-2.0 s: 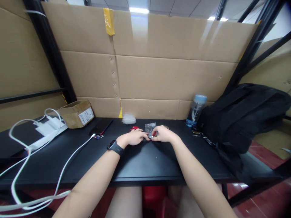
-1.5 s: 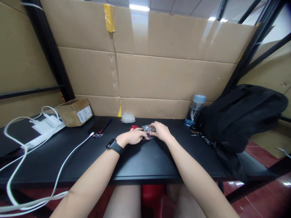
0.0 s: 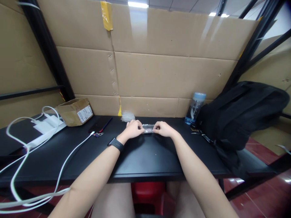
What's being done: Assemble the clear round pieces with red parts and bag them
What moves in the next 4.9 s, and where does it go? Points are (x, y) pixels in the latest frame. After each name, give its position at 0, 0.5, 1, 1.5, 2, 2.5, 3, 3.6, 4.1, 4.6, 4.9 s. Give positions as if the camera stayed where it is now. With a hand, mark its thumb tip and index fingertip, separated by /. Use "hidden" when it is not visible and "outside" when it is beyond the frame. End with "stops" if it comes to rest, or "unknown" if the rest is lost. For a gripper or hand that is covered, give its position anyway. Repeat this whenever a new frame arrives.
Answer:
small clear plastic bag: (148, 128) (150, 130) (147, 129) (147, 131) (149, 130) (149, 129) (147, 125) (147, 118) stops
clear round piece: hidden hidden hidden hidden hidden hidden hidden (163, 126) (163, 125) (163, 125) (154, 121)
left hand: (143, 130)/(142, 132) (146, 131)/(145, 131) (144, 129)/(146, 124) (145, 130)/(146, 127) (144, 131)/(149, 128) (142, 131)/(148, 128) (127, 119)/(131, 117) (130, 132)/(130, 131) (130, 132)/(132, 131) (137, 123)/(137, 124) (143, 124)/(144, 123)
right hand: (153, 131)/(154, 132) (153, 134)/(149, 128) (150, 128)/(150, 131) (152, 134)/(150, 129) (152, 130)/(150, 128) (154, 132)/(150, 129) (148, 131)/(148, 128) (162, 129)/(161, 124) (163, 128)/(162, 124) (162, 126)/(163, 122) (152, 125)/(152, 118)

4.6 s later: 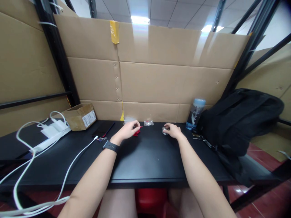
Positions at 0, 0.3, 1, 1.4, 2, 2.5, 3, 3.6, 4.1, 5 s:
clear round piece: (165, 130) (156, 126) (149, 125) (149, 124) (148, 128) (152, 139) stops
clear round piece: hidden hidden hidden hidden hidden hidden (165, 130) (165, 130) (166, 126) (148, 124)
small red part: (140, 128) (145, 127) (146, 125) (147, 126) (148, 129) (152, 136) (154, 138) stops
left hand: (140, 128)/(140, 129) (145, 129)/(146, 127) (146, 126)/(146, 127) (147, 127)/(147, 128) (145, 123)/(145, 124) (134, 131)/(136, 132) (134, 135)/(135, 137) (145, 128)/(145, 128) (145, 127)/(145, 128) (147, 126)/(147, 127)
right hand: (164, 131)/(164, 127) (154, 130)/(154, 123) (147, 132)/(148, 123) (147, 127)/(150, 128) (150, 130)/(150, 132) (154, 134)/(154, 134) (165, 134)/(163, 129) (164, 134)/(163, 129) (163, 130)/(163, 124) (147, 127)/(149, 127)

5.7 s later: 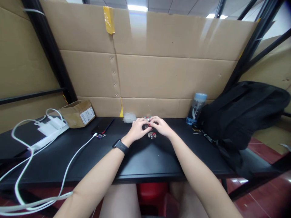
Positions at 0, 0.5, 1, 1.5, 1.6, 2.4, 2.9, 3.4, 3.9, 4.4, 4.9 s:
clear round piece: (152, 135) (152, 135) (152, 135) (152, 135) (152, 136) (148, 125) (153, 121) (156, 121) (162, 118) (163, 130) (163, 131)
clear round piece: (147, 125) (148, 132) (147, 134) (147, 134) (146, 133) (148, 124) hidden hidden hidden hidden hidden
small red part: (149, 125) (147, 133) (147, 132) (146, 131) (145, 131) hidden hidden hidden hidden hidden hidden
left hand: (152, 128)/(151, 126) (148, 130)/(149, 131) (147, 131)/(149, 132) (147, 131)/(146, 133) (146, 131)/(146, 133) (148, 124)/(148, 126) (132, 126)/(131, 129) (128, 123)/(130, 123) (153, 134)/(153, 134) (155, 143)/(157, 139) (154, 142)/(159, 139)
right hand: (150, 123)/(149, 126) (169, 133)/(168, 127) (165, 126)/(164, 125) (155, 133)/(154, 130) (154, 135)/(153, 134) (149, 123)/(148, 120) (152, 122)/(152, 118) (155, 121)/(154, 117) (159, 119)/(159, 114) (162, 138)/(158, 130) (161, 140)/(163, 135)

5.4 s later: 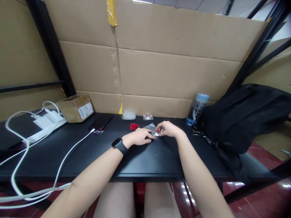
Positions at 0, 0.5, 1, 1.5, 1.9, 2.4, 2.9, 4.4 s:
small clear plastic bag: (152, 130) (152, 132) (150, 132) (150, 129) (149, 126) (151, 128) (149, 127) (155, 119)
clear round piece: (156, 133) (153, 131) (150, 129) (149, 127) (149, 125) (149, 126) (149, 127) (155, 119)
left hand: (151, 141)/(156, 139) (149, 139)/(153, 139) (143, 135)/(147, 132) (145, 130)/(146, 131) (145, 127)/(143, 130) (148, 131)/(148, 129) (144, 128)/(147, 123) (138, 122)/(141, 118)
right hand: (160, 137)/(156, 133) (152, 127)/(152, 125) (159, 134)/(152, 133) (154, 135)/(151, 130) (152, 129)/(156, 130) (153, 133)/(148, 128) (152, 126)/(152, 122) (156, 121)/(157, 121)

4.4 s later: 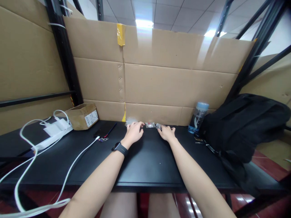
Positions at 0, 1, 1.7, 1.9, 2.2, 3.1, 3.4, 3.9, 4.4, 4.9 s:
clear round piece: hidden (166, 132) (167, 130) (159, 128) (154, 128) (152, 127) (152, 127) (155, 135) (152, 135) (156, 142)
small red part: hidden hidden (150, 134) (151, 131) (148, 129) (149, 127) (150, 128) (156, 134) (154, 135) (157, 140)
left hand: (142, 130)/(145, 126) (142, 138)/(143, 136) (148, 136)/(151, 135) (149, 132)/(152, 129) (148, 131)/(150, 128) (148, 129)/(150, 124) (149, 129)/(149, 124) (139, 126)/(139, 126) (153, 141)/(154, 135) (140, 134)/(141, 132)
right hand: (158, 129)/(160, 129) (165, 136)/(165, 132) (164, 133)/(163, 128) (157, 133)/(156, 126) (151, 135)/(151, 125) (150, 133)/(151, 125) (152, 127)/(150, 131) (156, 135)/(158, 137) (155, 133)/(154, 135) (160, 133)/(160, 133)

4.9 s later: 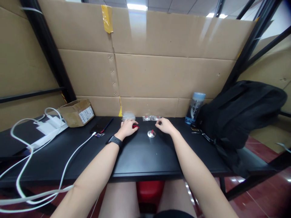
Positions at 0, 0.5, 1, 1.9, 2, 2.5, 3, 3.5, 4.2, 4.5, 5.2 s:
clear round piece: hidden (163, 125) (163, 125) (147, 120) stops
small red part: hidden (138, 126) (141, 124) (144, 122) (143, 122) (144, 121) (144, 122) (145, 122) (146, 121) (145, 122) (147, 124)
left hand: (137, 128)/(138, 125) (136, 127)/(137, 127) (140, 124)/(140, 125) (145, 123)/(145, 122) (145, 122)/(145, 122) (145, 122)/(146, 123) (144, 123)/(145, 123) (145, 123)/(145, 123) (145, 122)/(146, 122) (145, 122)/(145, 123) (145, 120)/(147, 118)
right hand: (156, 125)/(157, 126) (163, 127)/(161, 123) (163, 127)/(164, 123) (145, 127)/(147, 120) (145, 127)/(147, 119) (145, 127)/(146, 119) (144, 128)/(146, 120) (146, 122)/(149, 123) (146, 122)/(147, 124) (146, 123)/(147, 124) (149, 125)/(149, 126)

